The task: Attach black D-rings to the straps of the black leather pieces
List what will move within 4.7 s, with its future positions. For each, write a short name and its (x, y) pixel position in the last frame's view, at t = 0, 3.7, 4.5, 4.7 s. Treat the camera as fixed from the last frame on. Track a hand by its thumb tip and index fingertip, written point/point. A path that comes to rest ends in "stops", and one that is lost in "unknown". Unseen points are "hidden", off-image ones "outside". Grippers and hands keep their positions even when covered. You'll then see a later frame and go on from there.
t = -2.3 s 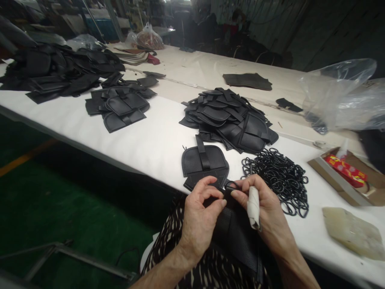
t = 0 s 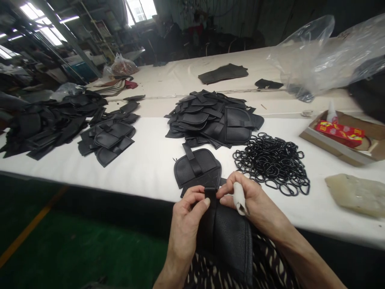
white-handled awl: (239, 197) hidden hidden outside
black leather piece with strap: (227, 237) (109, 135) stops
black leather piece with strap: (196, 165) (196, 165) (207, 163) (228, 179)
left hand: (208, 198)/(209, 205) (156, 157)/(158, 155) (193, 149)/(193, 149) (213, 158)/(211, 157)

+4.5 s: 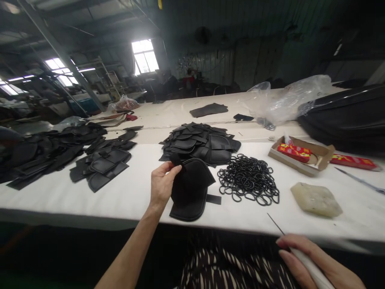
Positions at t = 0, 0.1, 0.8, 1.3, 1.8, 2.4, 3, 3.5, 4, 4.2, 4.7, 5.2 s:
white-handled awl: hidden (331, 283) (298, 248) (246, 213) (240, 215) (252, 223) (249, 225) (248, 226) (241, 226) (239, 227) (251, 224) (251, 222)
black leather piece with strap: (194, 178) (208, 188) (251, 238) (235, 232) (229, 233) (238, 235) (237, 236) (236, 236) (231, 235) (231, 233) (234, 233) (237, 234)
black D-ring: hidden hidden hidden hidden hidden (243, 194) (240, 197) (239, 198) (233, 199) (232, 202) (236, 206) (236, 205)
left hand: (182, 167)/(182, 168) (195, 171)/(195, 172) (239, 216)/(240, 225) (230, 206)/(231, 214) (228, 206)/(229, 217) (239, 208)/(237, 220) (238, 208)/(240, 219) (236, 208)/(238, 218) (235, 204)/(236, 210) (234, 207)/(231, 191) (238, 207)/(240, 203) (237, 209)/(236, 203)

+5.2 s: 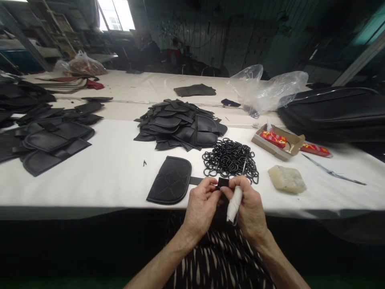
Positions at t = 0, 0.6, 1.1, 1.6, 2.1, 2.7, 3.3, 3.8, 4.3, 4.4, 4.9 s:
white-handled awl: (235, 203) (228, 246) (243, 237) (239, 226) (235, 221) (234, 220) (232, 220) (231, 237) (225, 235) (224, 236) (294, 238)
black leather piece with strap: (220, 215) (220, 197) (217, 194) (216, 195) (216, 198) (215, 198) (215, 196) (217, 193) (218, 191) (218, 191) (222, 193)
black D-ring: (221, 187) (217, 205) (221, 203) (220, 204) hidden hidden hidden hidden hidden hidden (219, 208)
left hand: (222, 192)/(221, 185) (215, 190)/(222, 199) (221, 193)/(230, 200) (218, 196)/(229, 198) (216, 201)/(225, 203) (222, 204)/(227, 218) (221, 198)/(228, 209) (216, 195)/(223, 201) (216, 196)/(222, 200) (216, 197)/(221, 199) (218, 190)/(225, 197)
right hand: (227, 189)/(232, 191) (227, 223)/(221, 233) (231, 214)/(233, 212) (229, 208)/(230, 205) (226, 206)/(229, 209) (227, 205)/(230, 208) (225, 206)/(227, 209) (231, 217)/(225, 213) (227, 213)/(219, 213) (226, 213)/(219, 213) (272, 238)/(259, 213)

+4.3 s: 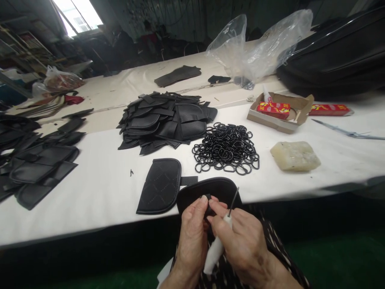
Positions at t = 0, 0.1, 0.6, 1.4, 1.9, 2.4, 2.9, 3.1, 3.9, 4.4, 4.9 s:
white-handled awl: (217, 249) (217, 250) (302, 255) outside (363, 179) outside (308, 206) (300, 205) (288, 241) (311, 244) (308, 249)
black leather piece with strap: (208, 193) (208, 192) (213, 193) (222, 178) (224, 180) (223, 181) (226, 185) (226, 185) (227, 185) (227, 187) (227, 188)
black D-ring: hidden hidden (210, 213) (224, 195) (225, 195) (225, 195) (230, 199) (229, 198) (226, 198) (226, 201) (228, 202)
left hand: (207, 198)/(215, 200) (207, 199)/(214, 199) (207, 192)/(217, 198) (230, 181)/(232, 183) (226, 182)/(235, 184) (224, 182)/(234, 185) (226, 184)/(237, 188) (226, 183)/(237, 187) (226, 180)/(234, 190) (224, 181)/(234, 194) (227, 183)/(237, 194)
right hand: (218, 220)/(210, 221) (218, 220)/(210, 221) (270, 262)/(256, 217) (350, 172)/(346, 185) (325, 157)/(324, 169) (345, 161)/(341, 172) (272, 188)/(271, 199) (267, 188)/(266, 199) (252, 223)/(255, 230) (274, 229)/(278, 225) (269, 218)/(267, 213)

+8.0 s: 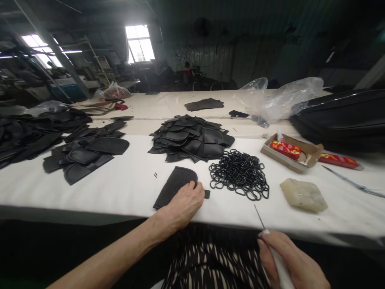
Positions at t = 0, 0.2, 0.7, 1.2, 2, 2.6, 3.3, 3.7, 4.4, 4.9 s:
white-handled awl: (278, 261) (284, 256) (266, 218) (253, 212) (239, 211) (236, 213) (231, 218) (237, 220) (240, 202) (223, 248)
black leather piece with strap: (176, 187) (175, 183) (202, 214) (223, 226) (223, 228) (222, 230) (218, 226) (219, 220) (225, 222) (222, 210)
black D-ring: hidden hidden hidden hidden (233, 185) (230, 186) (224, 192) (223, 194) (221, 191) (213, 220)
left hand: (188, 206)/(201, 198) (188, 197)/(197, 195) (205, 185)/(211, 190) (224, 196)/(228, 204) (224, 198)/(227, 199) (224, 201)/(226, 202) (224, 195)/(223, 197) (222, 197)/(227, 193) (217, 199)/(214, 197) (218, 207)/(222, 213)
right hand: (262, 245)/(262, 239) (264, 227)/(261, 220) (262, 203)/(256, 197) (253, 198)/(247, 197) (242, 195)/(235, 191) (241, 199)/(233, 198) (233, 205)/(226, 206) (235, 201)/(232, 200) (228, 189)/(233, 191) (218, 245)/(211, 252)

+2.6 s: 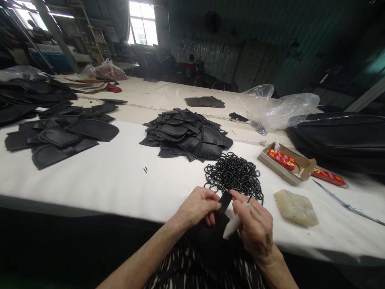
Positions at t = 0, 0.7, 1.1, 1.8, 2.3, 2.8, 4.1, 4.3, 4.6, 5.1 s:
white-handled awl: (233, 223) (228, 230) (233, 231) (238, 212) (218, 266) (233, 258) (227, 242) (225, 243) (224, 248) (221, 263)
black leather piece with strap: (214, 239) (210, 235) (211, 228) (219, 231) (216, 218) (213, 209) (211, 212) (210, 212) (211, 212) (214, 211)
black D-ring: (229, 193) (222, 199) (220, 201) (219, 197) (208, 230) (215, 222) hidden hidden hidden hidden
left hand: (220, 208)/(222, 210) (221, 202)/(219, 203) (218, 204)/(224, 200) (213, 206)/(210, 203) (212, 214)/(217, 222) (216, 211)/(225, 222) (218, 220)/(220, 235) (217, 219)/(220, 231) (215, 217)/(218, 228) (213, 212)/(216, 220)
right hand: (239, 209)/(231, 206) (231, 215)/(223, 215) (232, 210)/(229, 209) (227, 196)/(232, 199) (213, 262)/(203, 268) (224, 231)/(226, 235) (219, 224)/(223, 230) (218, 223)/(222, 229) (218, 226)/(219, 235) (222, 238)/(219, 240)

